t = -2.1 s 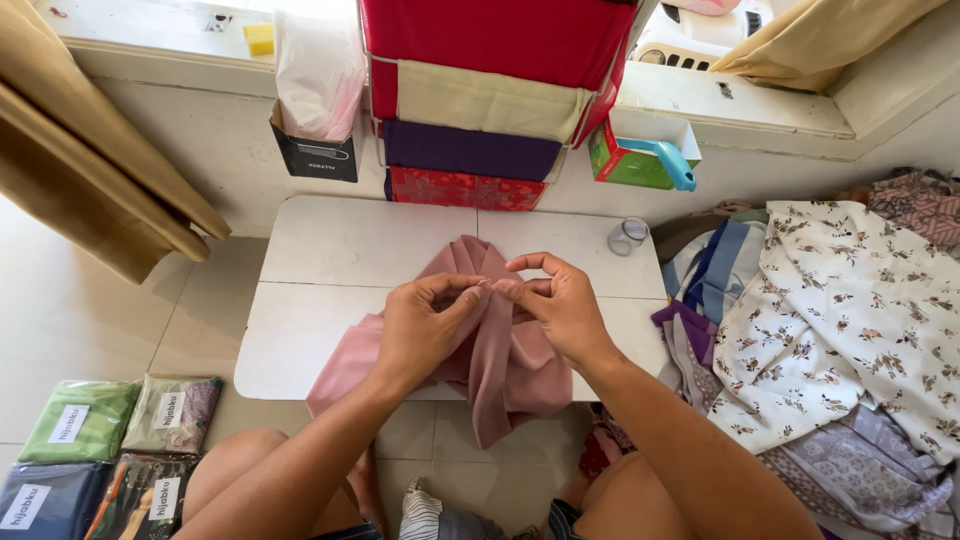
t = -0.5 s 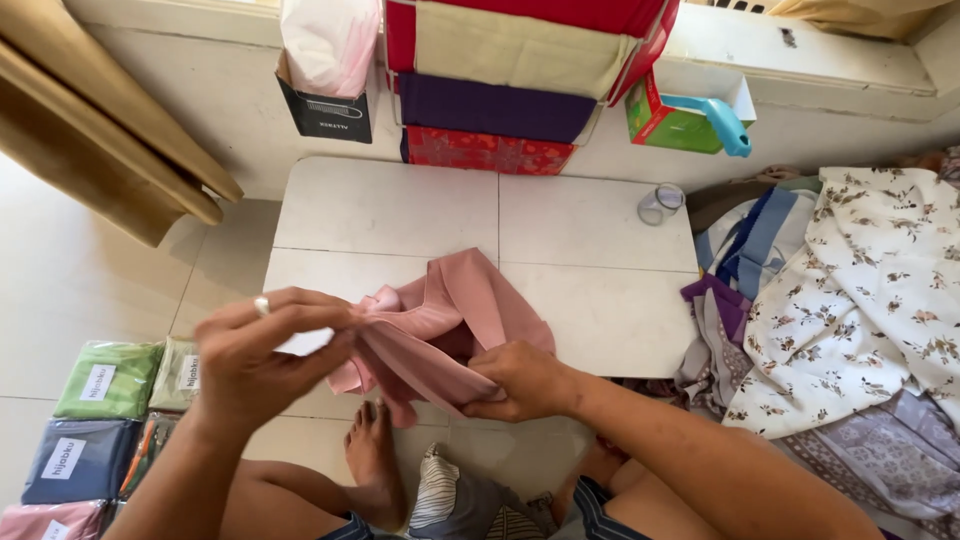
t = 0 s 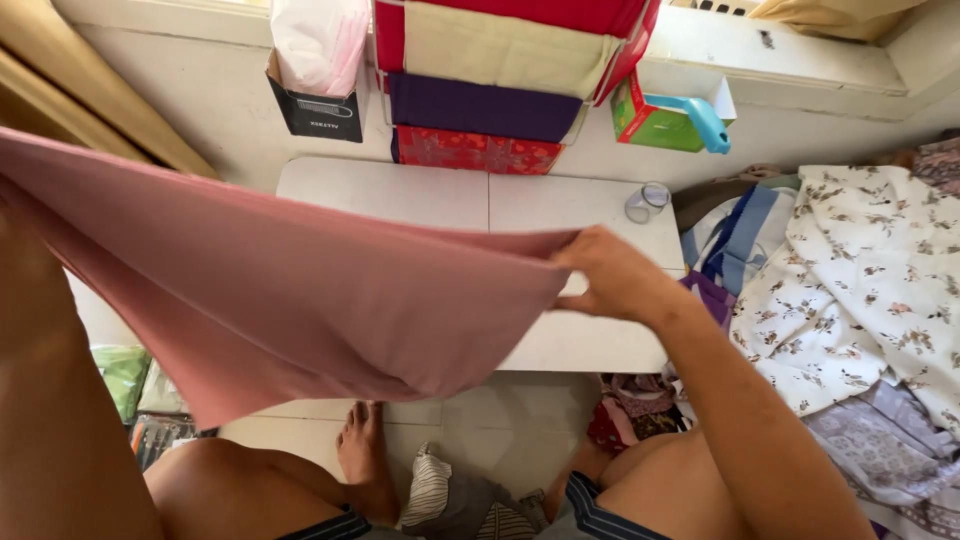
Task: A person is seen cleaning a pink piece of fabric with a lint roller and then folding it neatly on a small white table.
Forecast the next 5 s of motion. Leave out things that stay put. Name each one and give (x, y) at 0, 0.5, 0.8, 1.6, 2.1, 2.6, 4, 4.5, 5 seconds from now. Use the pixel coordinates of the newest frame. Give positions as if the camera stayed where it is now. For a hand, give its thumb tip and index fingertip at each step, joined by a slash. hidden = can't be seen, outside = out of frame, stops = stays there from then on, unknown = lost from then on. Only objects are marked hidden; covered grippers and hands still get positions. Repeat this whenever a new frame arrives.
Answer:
pink fabric: (322, 293) (418, 199) (431, 250) (441, 260) (458, 264) (461, 206) (462, 303) stops
right hand: (548, 308)/(549, 282) (753, 209)/(746, 189) (670, 269)/(672, 264) (666, 255)/(664, 247) (939, 310)/(907, 302) (843, 68)/(840, 48) (613, 407)/(603, 406) (545, 268)/(553, 231) (540, 263)/(563, 221)

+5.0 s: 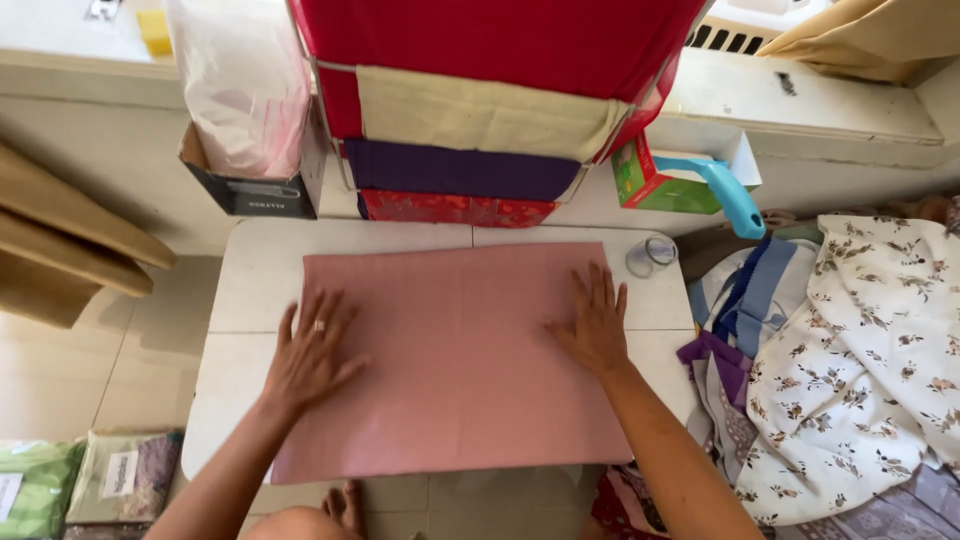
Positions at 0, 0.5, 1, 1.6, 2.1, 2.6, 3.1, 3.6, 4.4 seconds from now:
blue lint roller: (708, 175) (708, 175) (708, 175) (708, 175) (596, 210) (614, 306) (571, 287) (571, 270) (575, 264)
left hand: (365, 362)/(353, 307) (365, 307)/(346, 249) (358, 305)/(351, 247) (324, 434)/(321, 397) (316, 392)/(312, 354) (311, 389)/(310, 363) (338, 372)/(331, 329) (333, 375)/(325, 342) (349, 374)/(339, 341)
right hand: (545, 321)/(572, 272) (537, 316)/(561, 262) (536, 302)/(561, 246) (650, 266)/(692, 194) (656, 260)/(658, 212) (639, 310)/(622, 294) (603, 291)/(583, 273) (599, 275)/(586, 258) (606, 260)/(583, 246)

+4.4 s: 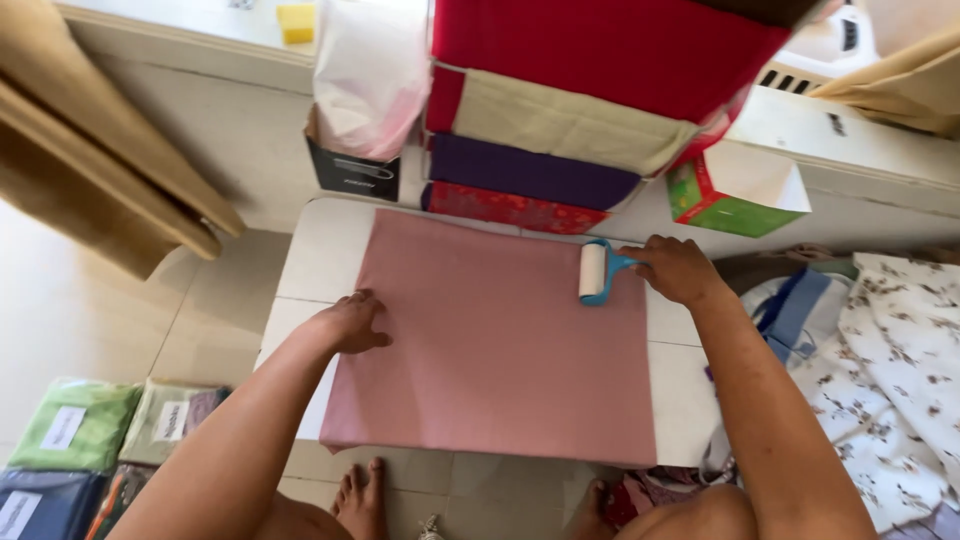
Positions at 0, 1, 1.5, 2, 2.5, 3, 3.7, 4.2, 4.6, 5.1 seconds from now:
blue lint roller: (607, 268) (442, 242) (610, 271) (630, 272) (466, 247) (389, 239) (659, 290) (583, 299) (394, 279) (483, 286)
left hand: (388, 342)/(380, 313) (386, 349)/(375, 316) (378, 344)/(367, 315) (377, 341)/(366, 313) (385, 347)/(373, 320) (385, 346)/(372, 319) (376, 339)/(367, 313) (364, 337)/(347, 316) (358, 343)/(358, 331) (349, 356)/(336, 333)
right hand: (639, 266)/(618, 251) (464, 243)/(452, 226) (637, 271)/(621, 256) (659, 273)/(644, 258) (485, 245)/(472, 233) (407, 237)/(396, 224) (682, 290)/(671, 275) (613, 305)/(596, 287) (413, 278)/(398, 264) (511, 297)/(495, 275)

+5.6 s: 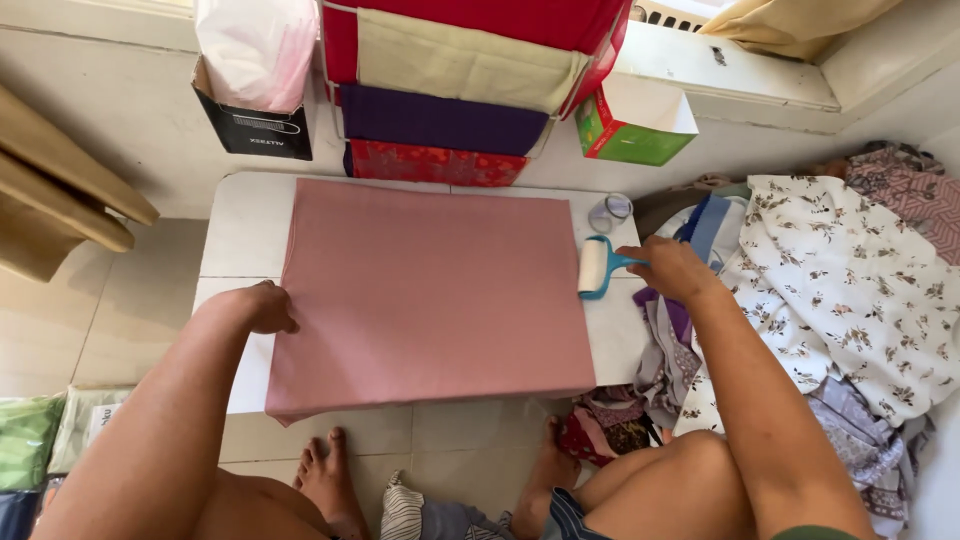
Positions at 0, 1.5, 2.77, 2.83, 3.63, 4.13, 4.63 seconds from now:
blue lint roller: (607, 264) (340, 306) (586, 272) (574, 275) (305, 260) (529, 262) (554, 260)
left hand: (292, 333)/(282, 318) (277, 297)/(277, 271) (284, 350)/(278, 331) (284, 350)/(278, 332) (278, 329)/(307, 327) (317, 345)/(310, 318) (314, 347)/(307, 316)
right hand: (630, 265)/(615, 252) (356, 311)/(340, 295) (607, 277)/(594, 262) (594, 277)/(581, 261) (329, 264)/(310, 248) (552, 263)/(535, 249) (577, 259)/(562, 247)

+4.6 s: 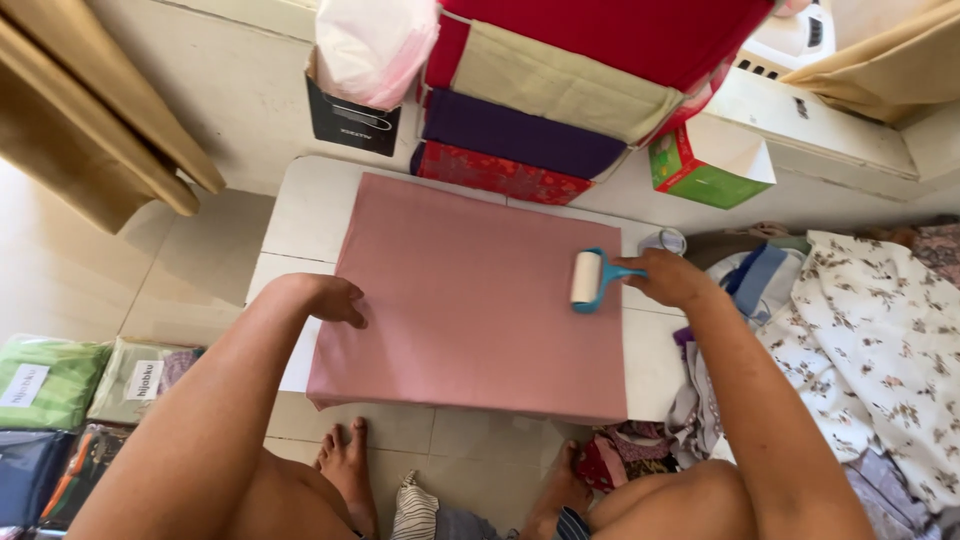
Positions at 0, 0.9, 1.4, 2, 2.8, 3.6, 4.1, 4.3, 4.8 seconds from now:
pink fabric: (478, 300) (478, 300) (478, 300) (478, 300) (478, 300) (478, 304) (472, 346) stops
blue lint roller: (602, 276) (421, 217) (613, 255) (775, 140) (733, 161) stops
left hand: (361, 330)/(355, 300) (363, 330)/(357, 302) (353, 322)/(343, 297) (348, 293)/(342, 270) (350, 210)/(367, 193) (359, 197)/(363, 186) (310, 339)/(314, 332) (315, 358)/(315, 350) (340, 270)/(355, 251)
right hand: (627, 278)/(613, 264) (448, 221)/(432, 203) (635, 255)/(622, 244) (794, 177)/(801, 145) (591, 234)/(603, 233) (621, 249)/(620, 241) (617, 373)/(616, 365) (609, 383)/(605, 370) (603, 316)/(599, 302)

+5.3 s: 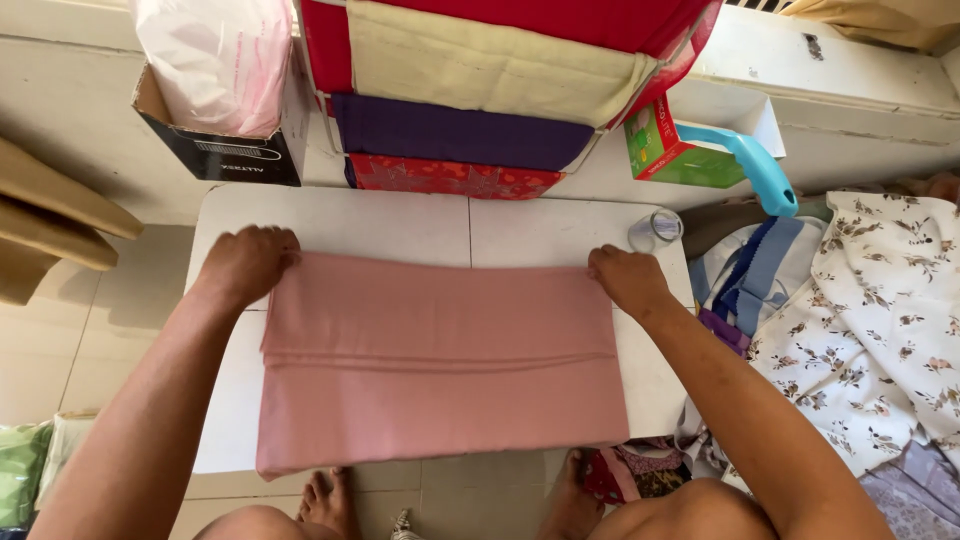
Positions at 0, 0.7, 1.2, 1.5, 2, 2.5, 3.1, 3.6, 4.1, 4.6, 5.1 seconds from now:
pink fabric: (442, 357) (440, 321) (431, 330) (436, 325) (429, 344) stops
blue lint roller: (735, 152) (735, 152) (735, 152) (735, 152) (735, 152) (781, 90) (578, 293) (528, 283) (597, 300) (581, 267) (583, 237)
left hand: (288, 260)/(290, 253) (299, 320)/(303, 295) (281, 325)/(276, 319) (285, 331)/(284, 322) (271, 306)/(272, 290) (311, 331)/(310, 300) (311, 352)/(304, 321) (303, 340)/(293, 328) (300, 339)/(287, 329) stops
right hand: (600, 271)/(599, 265) (590, 326)/(587, 305) (607, 317)/(607, 313) (605, 326)/(603, 323) (655, 173)/(733, 144) (757, 136)/(796, 83) (612, 295)/(586, 276) (564, 289)/(541, 267) (631, 307)/(627, 289) (610, 275)/(616, 269) (602, 265)/(602, 236)

